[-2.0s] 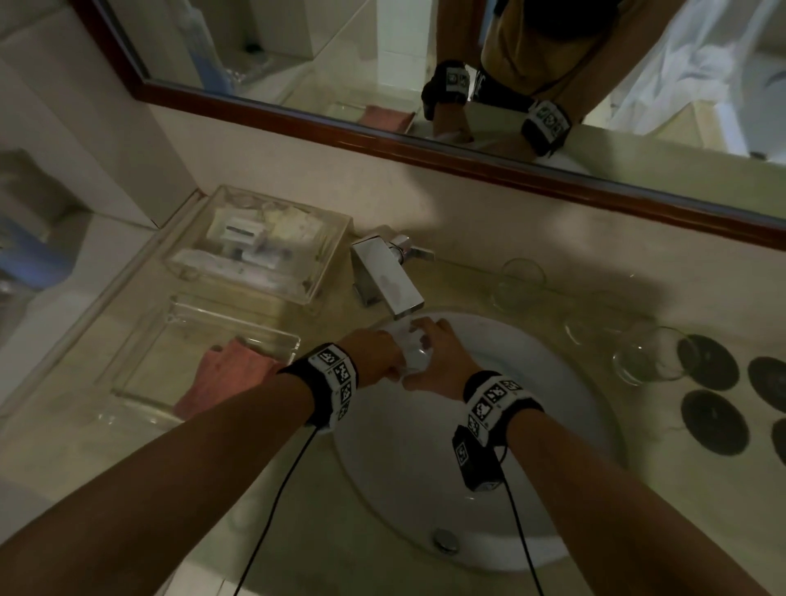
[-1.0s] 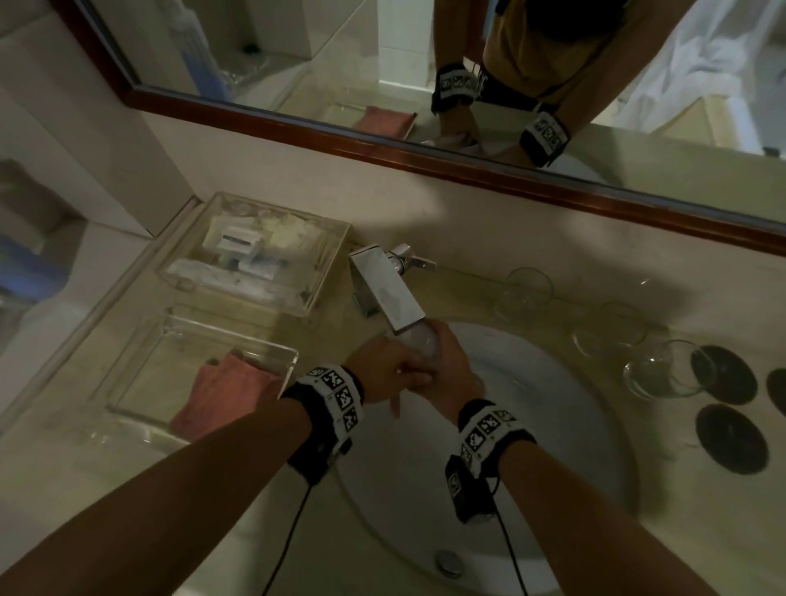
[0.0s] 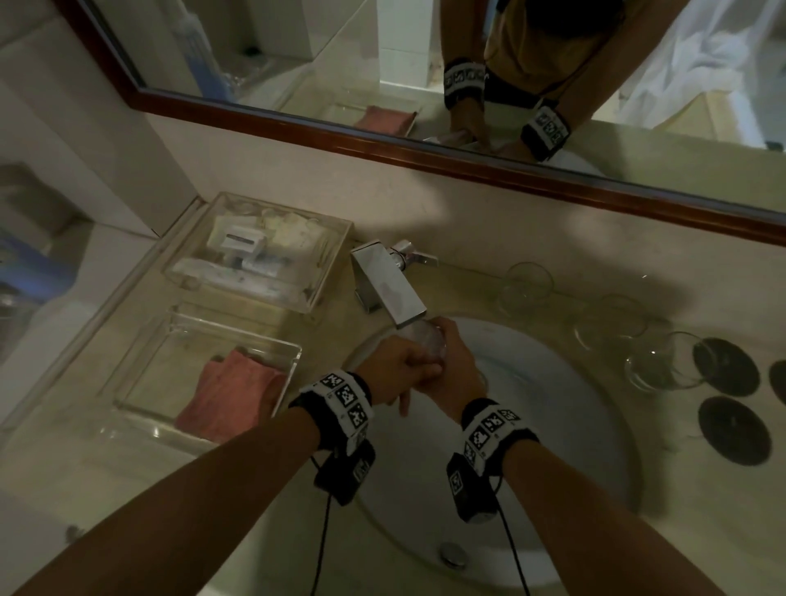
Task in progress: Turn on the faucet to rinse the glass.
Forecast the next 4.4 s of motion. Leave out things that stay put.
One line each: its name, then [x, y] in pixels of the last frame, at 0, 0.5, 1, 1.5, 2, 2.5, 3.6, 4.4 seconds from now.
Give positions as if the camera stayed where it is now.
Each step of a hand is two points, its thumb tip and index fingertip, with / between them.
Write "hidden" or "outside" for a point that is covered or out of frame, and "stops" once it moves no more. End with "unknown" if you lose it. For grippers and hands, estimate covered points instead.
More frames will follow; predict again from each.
clear drinking glass: [422, 340] [423, 354] [425, 351] [423, 342] [421, 351] [425, 342] [428, 339] [461, 378]
left hand: [441, 365]/[444, 367] [402, 379]/[407, 376] [432, 384]/[440, 370] [434, 375]/[438, 379] [417, 379]/[411, 374] [444, 365]/[445, 371] [454, 355]/[444, 381] [411, 368]/[392, 376]
right hand: [417, 351]/[421, 331] [410, 396]/[414, 337] [410, 382]/[426, 328] [406, 381]/[427, 324] [411, 392]/[417, 329] [414, 369]/[431, 321] [417, 358]/[434, 327] [460, 403]/[445, 338]

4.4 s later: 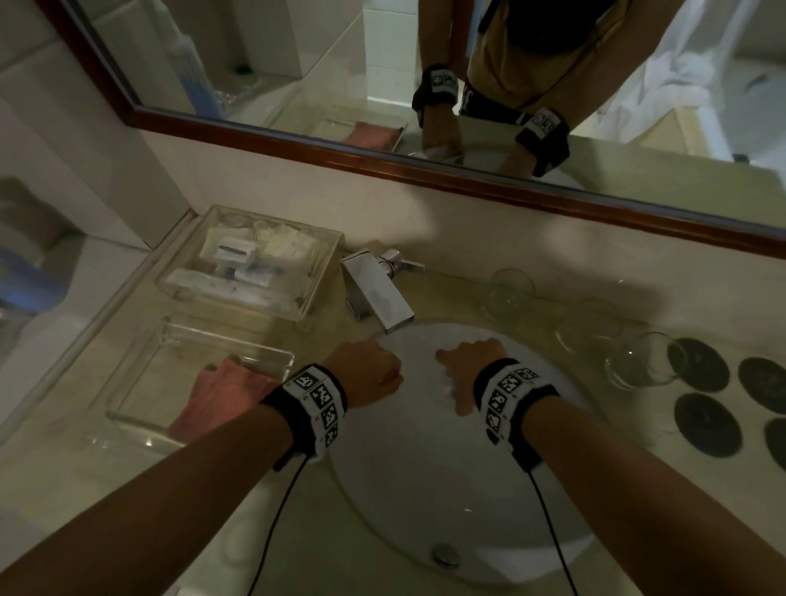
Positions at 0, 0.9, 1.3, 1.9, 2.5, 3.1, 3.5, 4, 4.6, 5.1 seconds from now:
clear drinking glass: [450, 381] [486, 334] [504, 327] [582, 353] [680, 438] [668, 432] [661, 425] hidden hidden [657, 425]
left hand: [401, 372]/[383, 379] [455, 304]/[441, 284] [450, 308]/[421, 290] [545, 362]/[517, 336] [674, 435]/[632, 408] [670, 432]/[634, 408] [656, 431]/[621, 408] [587, 410]/[552, 391] [345, 384]/[321, 379] [250, 414]/[237, 413]
right hand: [449, 405]/[433, 343] [478, 365]/[504, 301] [496, 359]/[525, 293] [573, 391]/[614, 333] [681, 472]/[730, 409] [679, 465]/[713, 410] [668, 467]/[702, 408] [639, 402]/[644, 381] [387, 365]/[390, 358] [284, 371]/[289, 361]

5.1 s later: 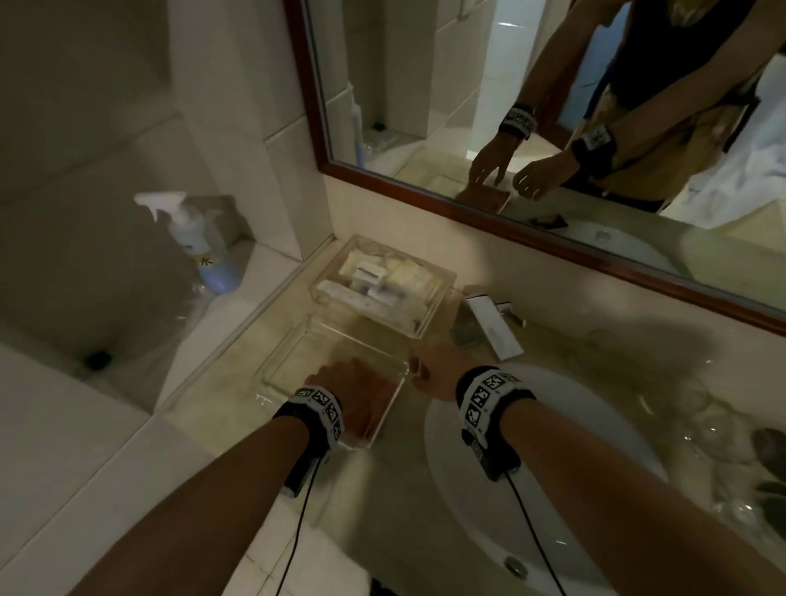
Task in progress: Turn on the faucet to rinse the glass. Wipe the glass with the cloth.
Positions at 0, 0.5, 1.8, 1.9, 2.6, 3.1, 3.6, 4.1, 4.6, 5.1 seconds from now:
clear drinking glass: [734, 506] [734, 506] [734, 506] [734, 506] [734, 506] [734, 506] [745, 516] outside [732, 450] [678, 397]
red cloth: [365, 399] [361, 398] [671, 454] [717, 476] outside outside outside outside outside outside
left hand: [383, 404]/[370, 401] [346, 383]/[344, 365] [680, 418]/[665, 426] [749, 443]/[699, 434] outside outside/[782, 474] [780, 566]/[770, 496] outside outside/[777, 450] [689, 447]/[686, 391]
right hand: [416, 376]/[418, 369] [393, 382]/[391, 374] [728, 398]/[731, 401] [765, 468]/outside outside outside outside outside outside outside

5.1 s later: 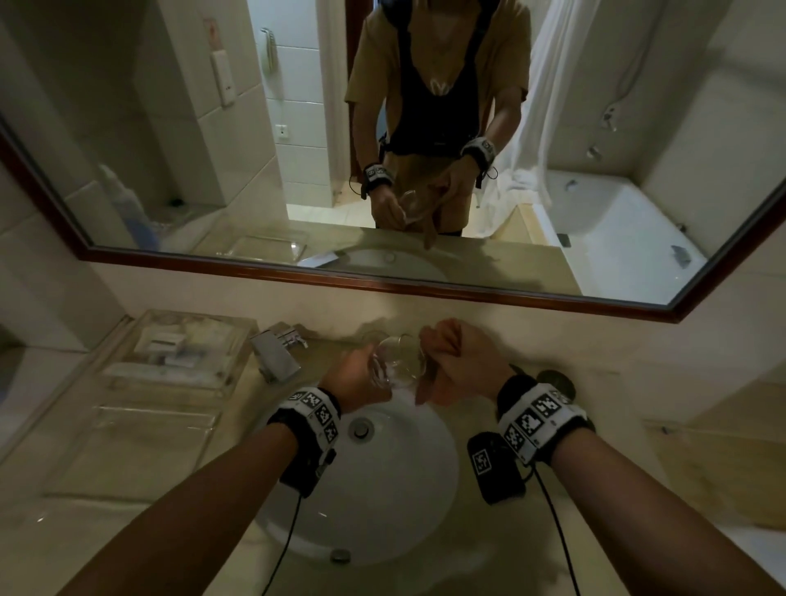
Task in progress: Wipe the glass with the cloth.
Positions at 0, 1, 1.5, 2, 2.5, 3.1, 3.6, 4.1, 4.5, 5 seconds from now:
clear drinking glass: [398, 362] [402, 364] [404, 359] [413, 354] [422, 353] [422, 354] [426, 344] [413, 339] [417, 341] [419, 333]
red cloth: [436, 366] [426, 410] [409, 398] [418, 395] [421, 390] [439, 385] [449, 363] [438, 355] [442, 360] [433, 357]
left hand: [393, 395]/[388, 356] [379, 392]/[386, 364] [382, 388]/[389, 358] [394, 380]/[400, 349] [407, 364]/[409, 332] [408, 390]/[408, 365] [425, 378]/[419, 335] [396, 322]/[416, 338] [396, 324]/[426, 342] [398, 322]/[417, 330]
right hand: [427, 352]/[445, 345] [429, 411]/[399, 370] [413, 398]/[407, 370] [425, 392]/[416, 363] [426, 383]/[415, 362] [437, 380]/[425, 354] [439, 349]/[436, 338] [426, 375]/[429, 366] [429, 362]/[434, 353] [420, 335]/[426, 351]

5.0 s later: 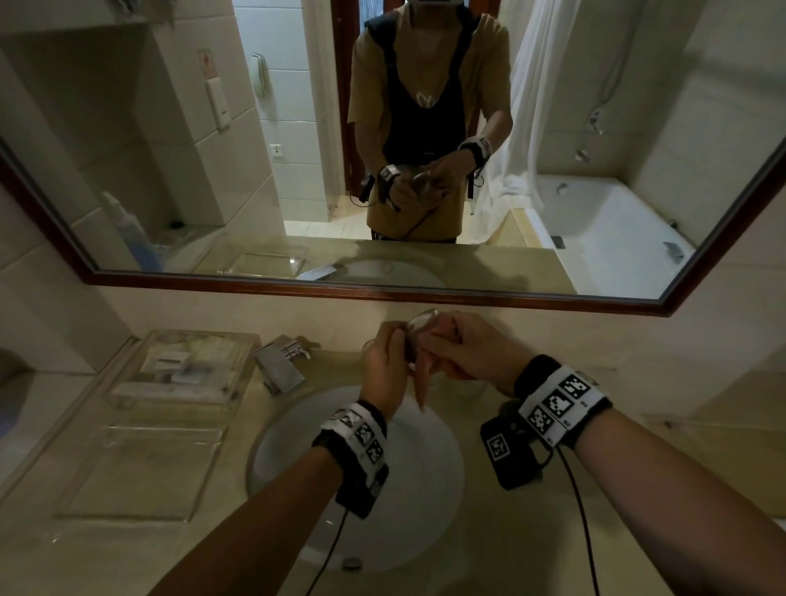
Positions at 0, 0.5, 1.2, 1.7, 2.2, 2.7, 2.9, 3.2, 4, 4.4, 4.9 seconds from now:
clear drinking glass: [416, 337] [407, 337] [406, 322] [414, 314] [420, 314] [423, 312] [425, 313] [421, 329] [422, 324] [426, 324] [429, 334]
red cloth: [430, 359] [418, 354] [420, 343] [425, 336] [434, 338] [435, 344] [434, 343] [438, 349] [436, 346] [444, 344] [449, 342]
left hand: [396, 327]/[414, 334] [385, 320]/[411, 334] [383, 320]/[404, 331] [389, 304]/[405, 318] [400, 298]/[414, 323] [404, 305]/[408, 316] [406, 308]/[414, 316] [396, 303]/[412, 325] [408, 313]/[424, 315] [404, 311]/[424, 310] [423, 323]/[431, 315]
right hand: [417, 339]/[423, 353] [403, 353]/[412, 353] [400, 325]/[403, 330] [408, 321]/[411, 320] [421, 304]/[412, 308] [419, 313]/[410, 310] [421, 321]/[416, 314] [418, 341]/[424, 334] [429, 304]/[425, 329] [426, 341]/[425, 323] [444, 293]/[437, 323]

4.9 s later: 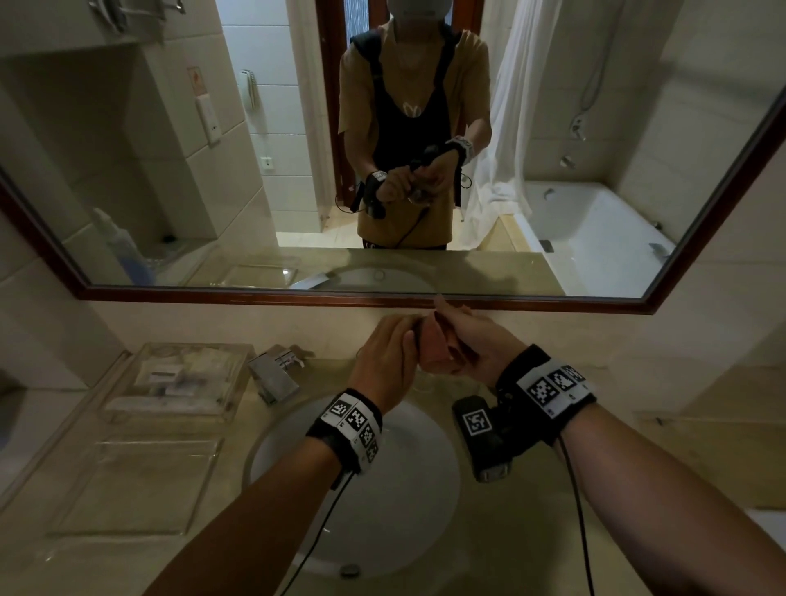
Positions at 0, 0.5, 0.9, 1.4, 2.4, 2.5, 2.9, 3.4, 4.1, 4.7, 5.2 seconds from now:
clear drinking glass: [418, 337] [415, 345] [412, 330] [406, 319] [407, 330] [413, 327] [414, 334] [424, 330] [421, 346] [413, 360] [410, 346]
red cloth: [437, 344] [439, 348] [422, 364] [425, 336] [431, 338] [432, 349] [440, 346] [438, 349] [452, 346] [442, 338] [458, 316]
left hand: [411, 326]/[420, 318] [394, 306]/[406, 337] [383, 292]/[404, 314] [393, 298]/[404, 303] [393, 309]/[406, 319] [391, 312]/[403, 320] [381, 301]/[406, 314] [405, 307]/[413, 325] [421, 341]/[429, 300] [409, 370]/[405, 361] [399, 358]/[396, 346]
right hand: [432, 296]/[426, 325] [450, 358]/[403, 349] [412, 372]/[403, 362] [411, 300]/[404, 323] [414, 311]/[407, 322] [416, 340]/[412, 336] [427, 365]/[424, 354] [422, 369]/[422, 354] [441, 372]/[448, 352] [436, 342]/[433, 333] [471, 309]/[464, 305]

